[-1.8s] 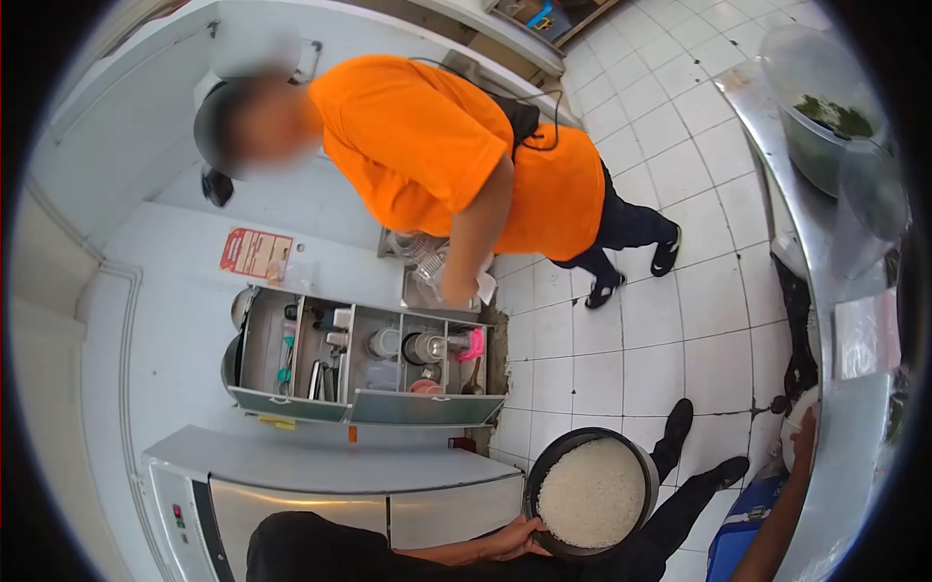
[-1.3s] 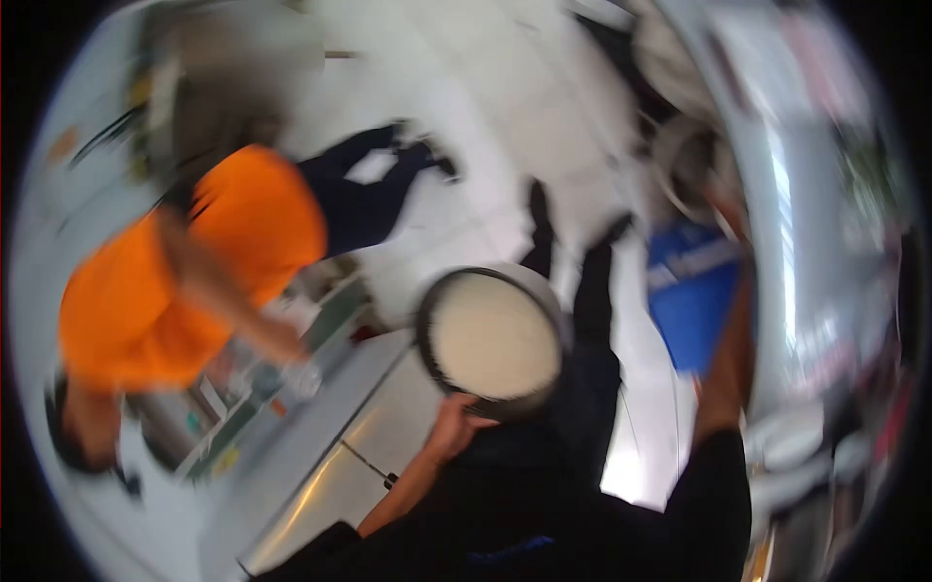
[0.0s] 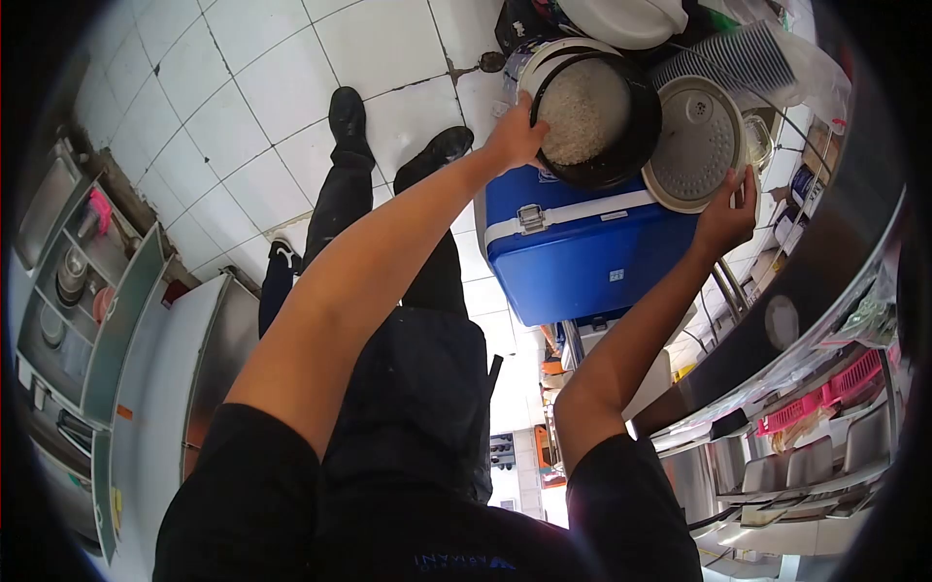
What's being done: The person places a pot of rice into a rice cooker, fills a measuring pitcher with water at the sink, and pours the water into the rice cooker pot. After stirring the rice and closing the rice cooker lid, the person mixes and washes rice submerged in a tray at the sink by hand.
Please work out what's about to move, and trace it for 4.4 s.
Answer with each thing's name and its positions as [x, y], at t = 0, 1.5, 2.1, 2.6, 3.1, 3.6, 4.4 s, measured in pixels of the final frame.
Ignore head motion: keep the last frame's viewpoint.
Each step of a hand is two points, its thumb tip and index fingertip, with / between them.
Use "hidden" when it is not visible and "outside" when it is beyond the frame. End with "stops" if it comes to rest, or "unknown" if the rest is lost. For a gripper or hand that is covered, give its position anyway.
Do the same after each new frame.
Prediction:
black inner pot of rice: [594, 119] [583, 100] [585, 102] [585, 100] [576, 100] stops
round rice cooker lid: [695, 144] [687, 132] [691, 128] [688, 130] [689, 131] [693, 135] [693, 124]
left hand: [545, 125]/[529, 97] [537, 116]/[518, 77] [528, 97]/[515, 94] [536, 79]/[522, 64] [523, 93]/[513, 91] [513, 97]/[505, 97] [510, 105]/[504, 83]
right hand: [733, 170]/[746, 167] [724, 152]/[734, 142] [728, 150]/[734, 137] [719, 139]/[735, 139] [721, 144]/[734, 142] [729, 150]/[742, 149] [718, 128]/[759, 149]

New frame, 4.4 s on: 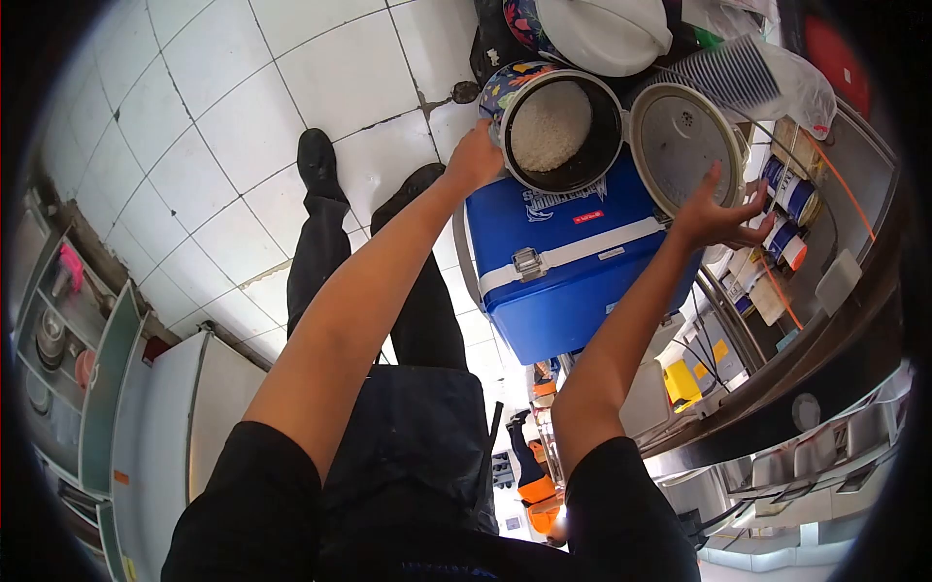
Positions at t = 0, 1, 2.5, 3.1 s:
round rice cooker lid: [686, 154] [719, 334] hidden hidden
left hand: [497, 146]/[488, 121] [203, 453]/[206, 440] [94, 443]/[92, 435] unknown
right hand: [718, 164]/[759, 183] [514, 275]/[517, 282] [56, 400]/[58, 400] unknown

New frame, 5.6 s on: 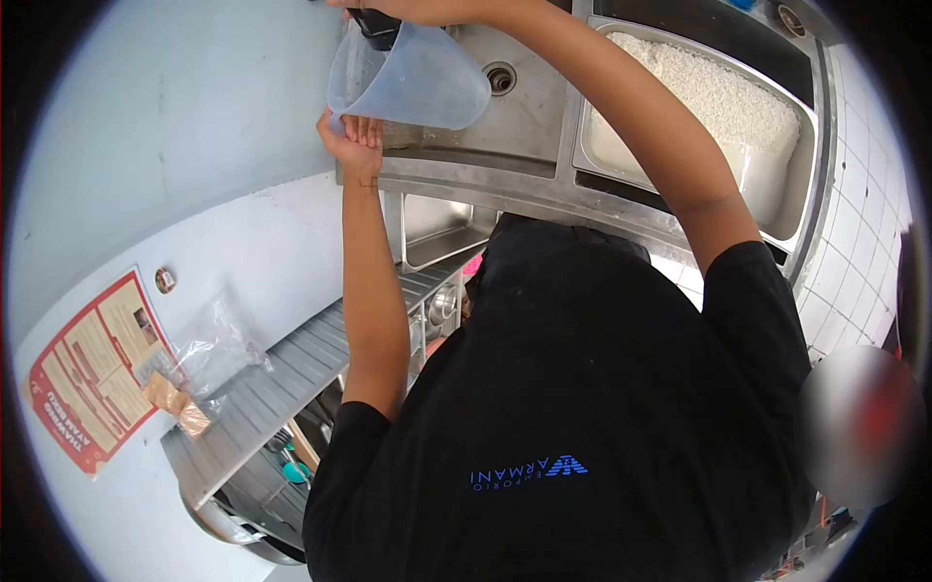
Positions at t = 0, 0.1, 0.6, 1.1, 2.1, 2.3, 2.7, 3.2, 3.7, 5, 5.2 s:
translucent plastic measuring pitcher: [406, 79] [411, 76] [435, 76] [457, 80] [467, 88] [468, 88] [466, 90] [467, 92] [468, 92] hidden hidden
black faucet spray head: [377, 25] [386, 22] [426, 10] [457, 21] [466, 28] [464, 29] [464, 32] [464, 35] [467, 39] [476, 40] [477, 41]
left hand: [324, 106]/[345, 137] [326, 103]/[346, 134] [355, 100]/[373, 130] [381, 107]/[400, 133] [397, 120]/[415, 145] stops
right hand: outside outside [405, 4]/outside [435, 8]/outside [430, 14]/outside [430, 15]/[435, 1] [429, 14]/[432, 1] [425, 19]/[430, 3] [429, 21]/[433, 5] [434, 23]/[438, 10] [435, 23]/[441, 11]

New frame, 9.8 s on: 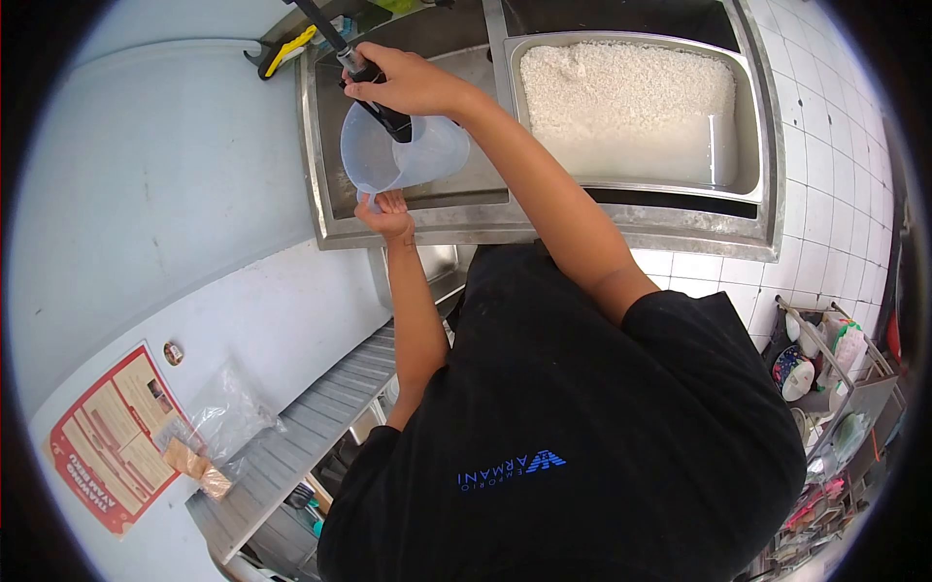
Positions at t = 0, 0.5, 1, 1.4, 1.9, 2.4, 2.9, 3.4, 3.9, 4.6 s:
translucent plastic measuring pitcher: [403, 148] [406, 148] [408, 147] [405, 145] [405, 146] [419, 142] [479, 136] [465, 144] [464, 134] [462, 135]
black faucet spray head: [379, 103] [382, 105] [385, 105] [382, 105] [385, 103] [401, 99] [434, 94] [438, 91] [430, 88] [424, 88]
left hand: [358, 194]/[380, 205] [359, 195]/[382, 208] [363, 195]/[386, 208] [362, 195]/[384, 208] [363, 194]/[384, 208] [379, 188]/[399, 204] [452, 180]/[464, 200] [435, 183]/[451, 201] [432, 174]/[445, 190] [429, 176]/[444, 192]
right hand: [351, 93]/[355, 78] [350, 93]/[355, 79] [352, 92]/[356, 79] [353, 92]/[355, 79] [355, 90]/[358, 78] [365, 87]/[365, 74] [398, 83]/[398, 62] [395, 83]/[395, 60] [389, 81]/[386, 56] [384, 84]/[382, 59]

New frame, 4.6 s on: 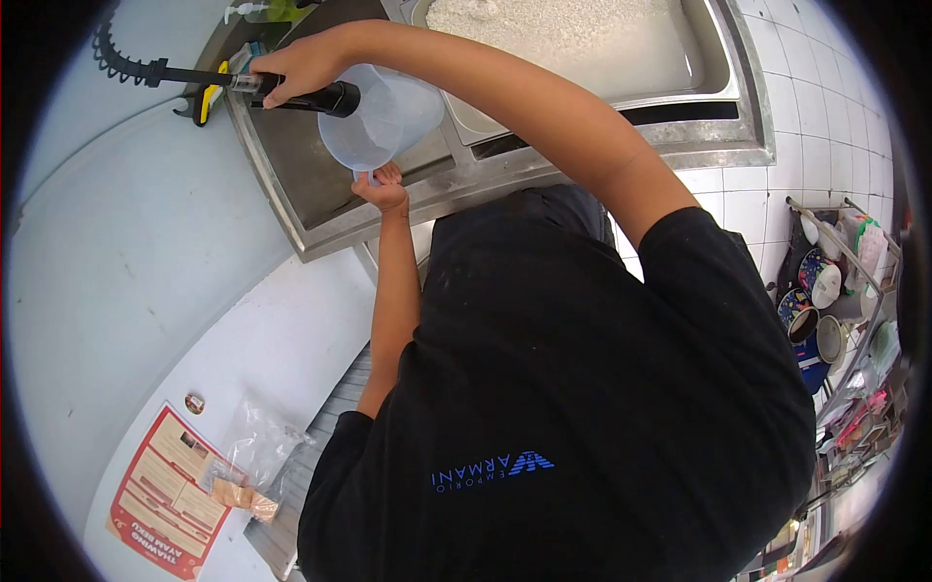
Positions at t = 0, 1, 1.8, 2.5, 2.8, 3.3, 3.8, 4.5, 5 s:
translucent plastic measuring pitcher: [379, 118] [377, 120] [374, 119] [292, 192] [144, 324] [97, 445] [96, 498] stops
black faucet spray head: [307, 95] [302, 104] [297, 104] outside outside outside outside stops
left hand: [357, 170]/[380, 180] [358, 168]/[378, 177] [357, 167]/[375, 177] [297, 254]/[300, 252] [154, 379]/[186, 393] [115, 483]/[145, 491] [116, 519]/[150, 532] [112, 527]/[149, 547] [112, 523]/[148, 543]
right hand: [262, 111]/[258, 86] [260, 118]/[259, 92] [260, 119]/[267, 93] outside outside outside outside outside outside

